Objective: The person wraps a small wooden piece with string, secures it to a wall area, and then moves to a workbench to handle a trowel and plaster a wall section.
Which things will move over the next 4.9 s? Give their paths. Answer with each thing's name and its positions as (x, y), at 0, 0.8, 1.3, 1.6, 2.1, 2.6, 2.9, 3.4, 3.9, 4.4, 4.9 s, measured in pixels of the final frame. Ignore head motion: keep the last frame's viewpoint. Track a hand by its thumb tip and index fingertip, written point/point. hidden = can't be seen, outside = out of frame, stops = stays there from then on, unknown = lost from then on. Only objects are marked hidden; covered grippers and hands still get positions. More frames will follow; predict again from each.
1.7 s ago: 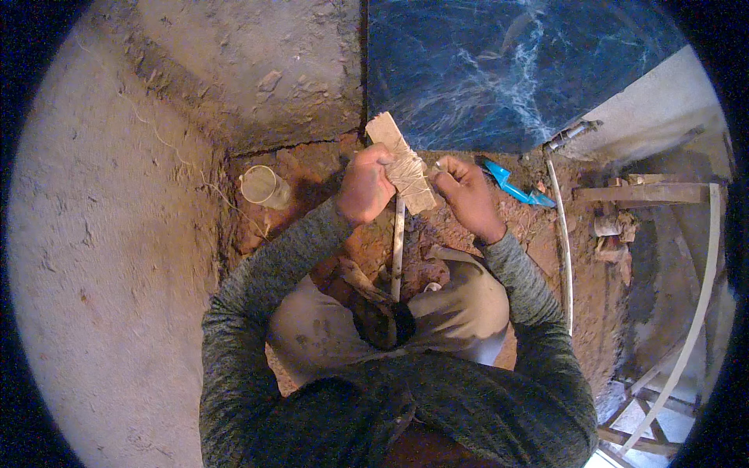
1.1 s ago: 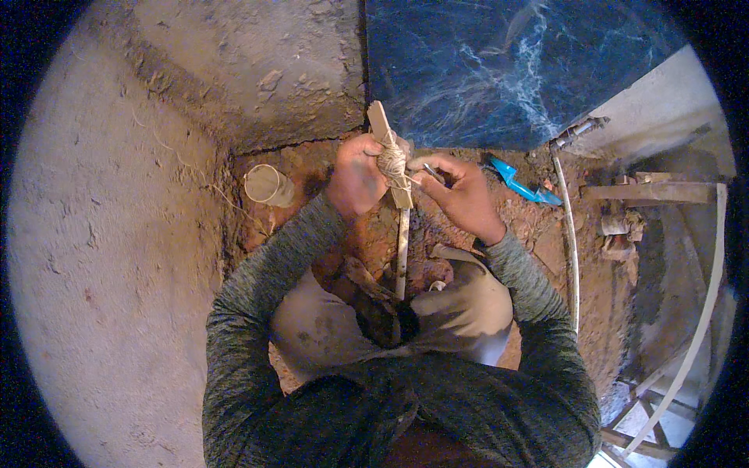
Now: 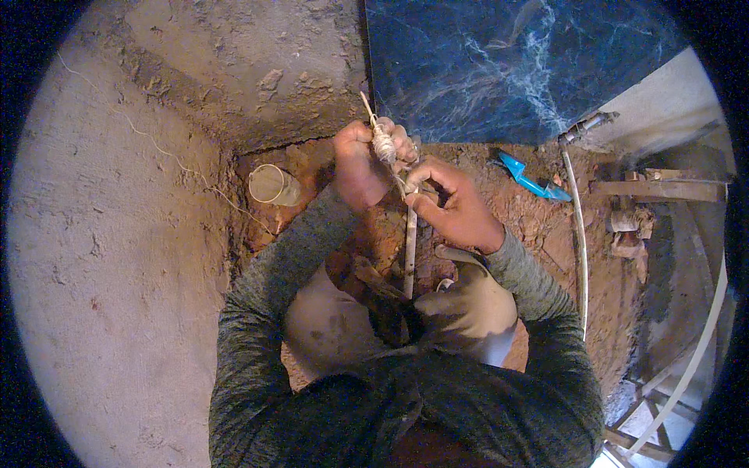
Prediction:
flat wooden piece wound with string: (384, 145) (390, 155) (400, 156) (400, 153) (412, 148) (427, 153) (431, 159) (440, 166) (442, 168) (447, 163) (446, 156)
white string: (384, 147) (389, 157) (400, 158) (400, 157) (413, 155) (425, 164) (430, 169) (439, 170) (441, 169) (444, 164) (439, 156)
small metal nail: hidden (432, 175) (431, 169) (440, 164) (451, 154) (462, 139) (472, 144) (478, 144) hidden hidden hidden
left hand: (370, 126)/(382, 134) (382, 129)/(408, 139) (391, 149)/(409, 151) (391, 134)/(407, 137) (407, 136)/(416, 129) (426, 153)/(426, 145) (431, 162)/(430, 160) (433, 183)/(438, 168) (421, 178)/(418, 173) (413, 165)/(406, 158) (434, 185)/(433, 173)
right hand: (414, 199)/(413, 192) (410, 173)/(408, 159) (416, 170)/(417, 164) (417, 165)/(420, 156) (440, 153)/(442, 154) (454, 142)/(449, 142) (452, 151)/(450, 155) (470, 150)/(464, 155) (467, 149)/(462, 145) (469, 145)/(465, 144) (461, 148)/(464, 149)

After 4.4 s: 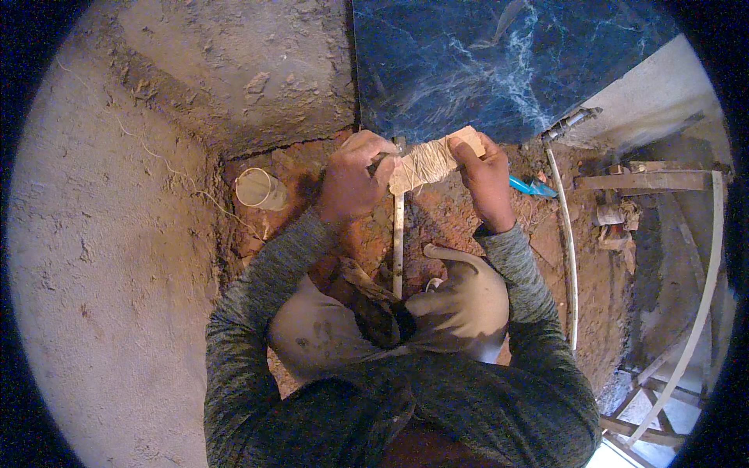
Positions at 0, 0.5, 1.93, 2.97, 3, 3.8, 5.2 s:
left hand: (401, 162)/(394, 156) (422, 182)/(421, 170) (371, 136)/(399, 136) (358, 136)/(374, 134) (362, 139)/(375, 139) (390, 152)/(408, 148) (379, 151)/(388, 156)

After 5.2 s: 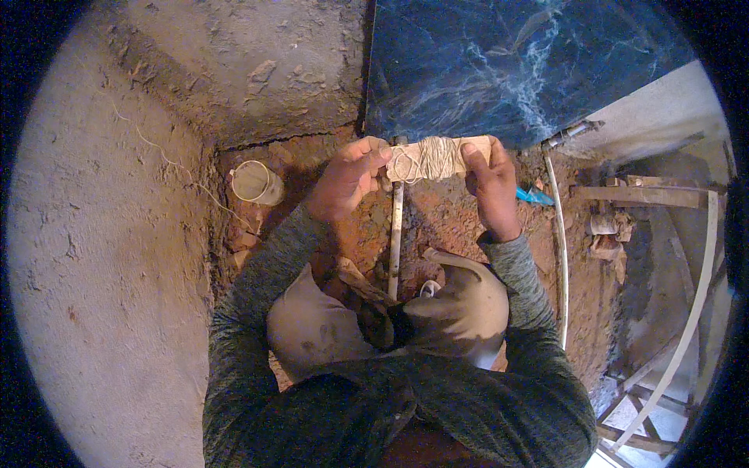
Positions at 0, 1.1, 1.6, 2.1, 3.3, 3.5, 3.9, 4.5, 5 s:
flat wooden piece wound with string: (439, 158) (450, 146) (450, 146) (447, 145) (418, 158) (423, 152) (415, 167) (409, 179) (432, 173)
white string: (435, 158) (445, 146) (448, 146) (445, 145) (419, 157) (423, 154) (411, 164) (408, 177) (388, 155)
left hand: (389, 152)/(397, 157) (341, 141)/(356, 146) (386, 150)/(383, 144) (419, 164)/(428, 157) (394, 154)/(390, 161) (400, 158)/(396, 162) (377, 139)/(373, 134) (394, 159)/(388, 154) (367, 146)/(363, 161)
right hand: (469, 146)/(467, 149) (482, 143)/(481, 145) (482, 144)/(479, 149) (479, 143)/(477, 150) (422, 180)/(418, 164) (424, 174)/(430, 155) (422, 188)/(429, 174) (421, 199)/(429, 186) (462, 186)/(465, 178)

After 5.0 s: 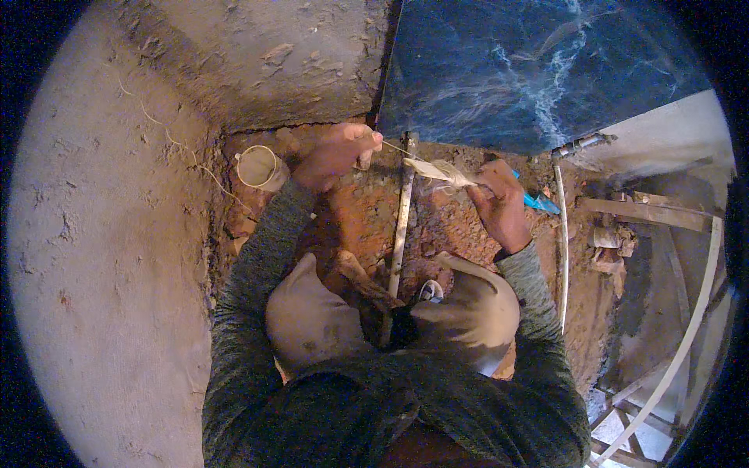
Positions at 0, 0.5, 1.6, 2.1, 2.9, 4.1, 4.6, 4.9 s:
flat wooden piece wound with string: (446, 172) (446, 170) (352, 134) stops
white string: (400, 150) (431, 172) (395, 115) (426, 115) (420, 127) (373, 130) (375, 127) (379, 125)
left hand: (379, 139)/(374, 155) (408, 158)/(405, 173) (348, 83)/(341, 77) (420, 122)/(424, 121) (423, 141)/(422, 146) (367, 133)/(369, 134) (370, 130)/(371, 129) (373, 128)/(374, 128)
right hand: (474, 187)/(478, 179) (459, 194)/(468, 190) (445, 145)/(437, 158) (450, 112)/(435, 123) (432, 123)/(433, 113) (382, 127)/(377, 130) (382, 120)/(381, 121) (384, 121)/(386, 123)

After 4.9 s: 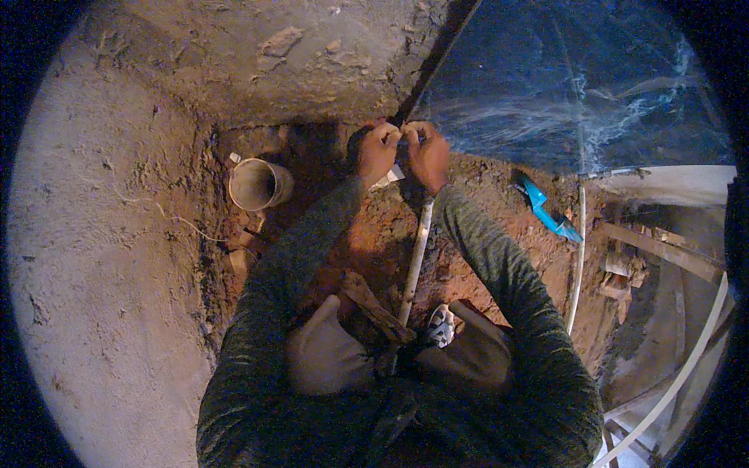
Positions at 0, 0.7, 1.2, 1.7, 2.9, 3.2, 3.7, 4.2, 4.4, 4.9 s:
white string: (403, 131) hidden hidden (414, 131) (416, 140) (429, 157) (432, 168) (425, 159) (415, 181) hidden
left hand: (396, 134)/(396, 133) (414, 132)/(415, 139) (405, 132)/(409, 138) (404, 137)/(404, 141) (402, 143)/(392, 129) (417, 153)/(417, 145) (420, 172)/(422, 169) (394, 154)/(396, 156) (398, 155)/(401, 160) (415, 167)/(427, 165)
right hand: (410, 129)/(411, 130) (418, 145)/(415, 145) (407, 144)/(403, 145) (428, 135)/(423, 136) (449, 152)/(448, 158) (449, 164)/(448, 170) (445, 167)/(446, 175) (458, 169)/(463, 172) (438, 170)/(435, 160) (427, 164)/(409, 160)

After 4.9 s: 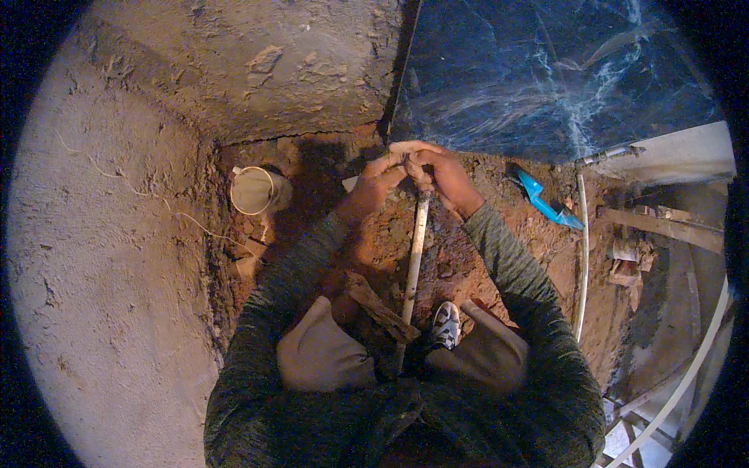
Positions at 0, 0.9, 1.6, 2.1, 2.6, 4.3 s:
white string: hidden hidden (410, 166) (391, 135) (396, 131) (406, 127)
left hand: (406, 165)/(418, 163) (406, 175)/(409, 176) (402, 166)/(403, 167) (383, 139)/(385, 140) (392, 138)/(396, 142) (393, 134)/(396, 134)
right hand: (416, 159)/(399, 158) (411, 170)/(410, 167) (415, 162)/(412, 170) (400, 141)/(397, 143) (397, 147)/(396, 148) (436, 121)/(431, 126)

